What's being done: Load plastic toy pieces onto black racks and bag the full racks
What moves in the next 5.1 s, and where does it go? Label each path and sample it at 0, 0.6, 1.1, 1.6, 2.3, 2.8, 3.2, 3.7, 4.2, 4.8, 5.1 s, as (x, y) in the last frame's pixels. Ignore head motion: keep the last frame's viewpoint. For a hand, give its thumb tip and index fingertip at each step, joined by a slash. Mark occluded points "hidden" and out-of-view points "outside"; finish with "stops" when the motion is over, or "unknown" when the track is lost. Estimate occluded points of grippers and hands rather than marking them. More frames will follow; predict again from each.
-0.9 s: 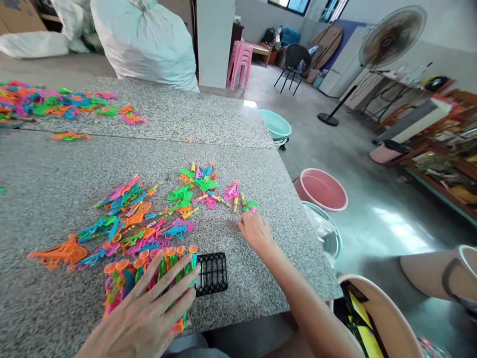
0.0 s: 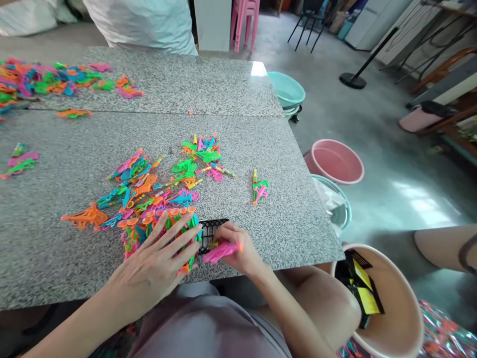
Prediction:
pink toy pieces: (221, 252) (205, 262) hidden hidden hidden hidden hidden hidden hidden hidden hidden
green and pink toy pieces: (259, 190) (259, 190) (259, 190) (243, 203) (202, 221) hidden hidden hidden hidden hidden hidden
pink toy pieces: (216, 174) (216, 174) (216, 174) (216, 174) (216, 174) (248, 181) (232, 223) (234, 227) (208, 245) hidden hidden
green toy pieces: hidden hidden hidden hidden hidden (208, 156) (208, 156) (208, 156) (208, 156) (206, 153) (245, 182)
left hand: (189, 259)/(202, 249) (190, 260)/(202, 247) (201, 261)/(205, 245) (202, 263)/(207, 246) (202, 261)/(212, 242) (202, 261)/(210, 244) (201, 260)/(209, 243) (198, 257)/(208, 244) (199, 258)/(215, 237) (205, 258)/(207, 243) (203, 259)/(209, 243)
right hand: (214, 246)/(214, 245) (208, 256)/(204, 255) (237, 217)/(228, 213) (235, 209)/(236, 203) (204, 227)/(196, 224) (262, 187)/(258, 188) (229, 232)/(230, 225) (215, 245)/(221, 247) (207, 250)/(202, 250) (225, 161)/(217, 158) (238, 200)/(240, 196)

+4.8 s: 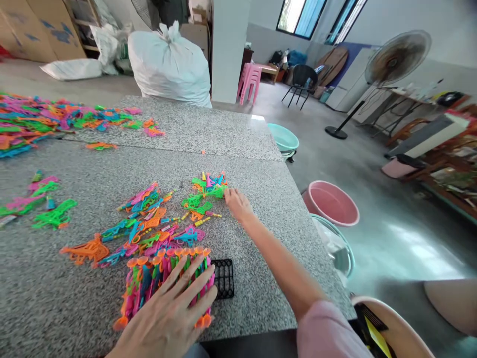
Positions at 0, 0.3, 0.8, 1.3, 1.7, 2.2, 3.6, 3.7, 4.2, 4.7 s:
green toy pieces: (218, 191) (254, 223) (220, 264) (214, 260) stops
orange and green toy pieces: hidden (199, 213) (199, 213) (201, 212) (255, 242) (310, 319) (305, 283) (305, 288) (305, 291) (292, 288)
left hand: (211, 309)/(215, 289) (211, 310)/(217, 289) (206, 308)/(219, 287) (216, 311)/(219, 292) (211, 308)/(220, 288) (305, 333)/(298, 325) (302, 281)/(295, 270) (302, 280)/(296, 270) (304, 296)/(299, 289) (290, 289)/(283, 287)
right hand: (233, 198)/(225, 194) (244, 240)/(246, 235) (211, 265)/(205, 260) (217, 217)/(209, 212) (241, 259)/(247, 264) (301, 332)/(305, 311) (295, 272)/(300, 288) (306, 278)/(302, 288) (307, 293)/(304, 297) (295, 306)/(290, 302)

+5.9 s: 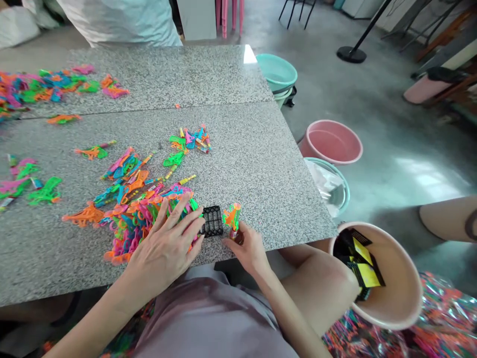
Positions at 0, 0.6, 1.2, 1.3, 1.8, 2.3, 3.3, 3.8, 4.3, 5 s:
orange and green toy pieces: (233, 217) (201, 227) hidden hidden hidden hidden hidden hidden hidden hidden
blue and pink toy pieces: (194, 139) (194, 139) (197, 143) (204, 153) (223, 205) (198, 206) hidden hidden hidden hidden
orange and blue toy pieces: hidden hidden hidden hidden (207, 139) (207, 139) (199, 139) (208, 145) (234, 190) (234, 218)
left hand: (200, 236)/(205, 225) (206, 239)/(209, 222) (208, 239)/(205, 227) (205, 237)/(204, 228) (196, 241)/(200, 232) (198, 238)/(209, 226) (82, 173)/(91, 176) (155, 183)/(153, 181) (138, 226)/(147, 199) (188, 239)/(199, 227)
right hand: (226, 240)/(234, 240) (206, 240)/(200, 237) (212, 155)/(208, 153) (226, 162)/(221, 162) (212, 207)/(210, 206) (195, 209)/(197, 216) (205, 153)/(201, 150) (223, 150)/(223, 151) (224, 205)/(224, 198) (220, 230)/(223, 232)

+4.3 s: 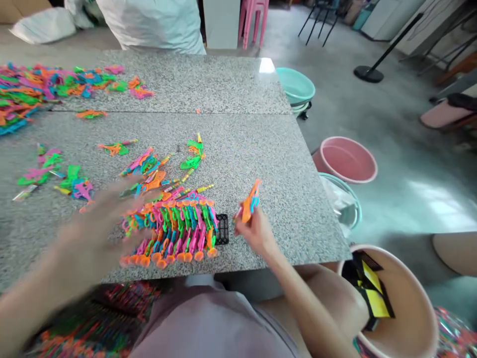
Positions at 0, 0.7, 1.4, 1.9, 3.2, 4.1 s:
orange and blue toy pieces: (250, 202) (249, 230) (214, 232) hidden hidden hidden
green toy pieces: (191, 163) (191, 163) (191, 163) (191, 163) (191, 162) (245, 186)
left hand: (161, 230)/(172, 205) (202, 247)/(213, 235) (216, 244)/(218, 227) (210, 251)/(217, 230) (213, 249)/(216, 231) (212, 246)/(219, 226)
right hand: (238, 215)/(238, 208) (231, 240)/(235, 242) (222, 238)/(215, 233) (210, 152)/(208, 155) (211, 175)/(198, 173) (232, 203)/(235, 197)

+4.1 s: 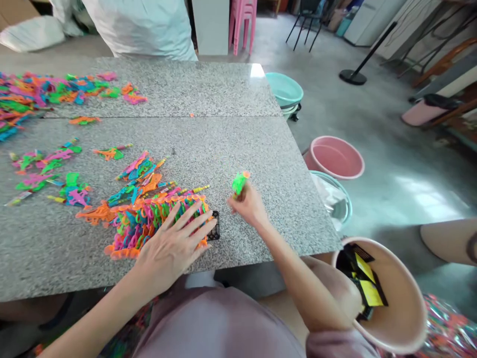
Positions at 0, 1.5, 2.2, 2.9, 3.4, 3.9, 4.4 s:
orange and green toy pieces: hidden hidden hidden (199, 139) (236, 128) (238, 213) (206, 214)
heap of colorful toy pieces: (142, 182) (136, 184) (218, 170) (221, 168) stops
right hand: (228, 201)/(230, 194) (167, 212)/(149, 190) (239, 170)/(237, 164) (202, 148)/(200, 134) (244, 137)/(241, 137) (233, 223)/(234, 217) (206, 214)/(201, 209)

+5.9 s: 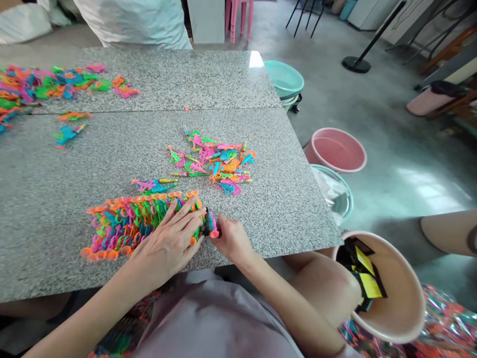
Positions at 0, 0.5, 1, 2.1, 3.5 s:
pink and blue toy pieces: (212, 225) (207, 228) (199, 232) (195, 228) (195, 228)
right hand: (214, 234)/(215, 233) (208, 237)/(204, 229) (208, 240)/(199, 231) (226, 159)/(223, 162) (279, 192)/(284, 188)

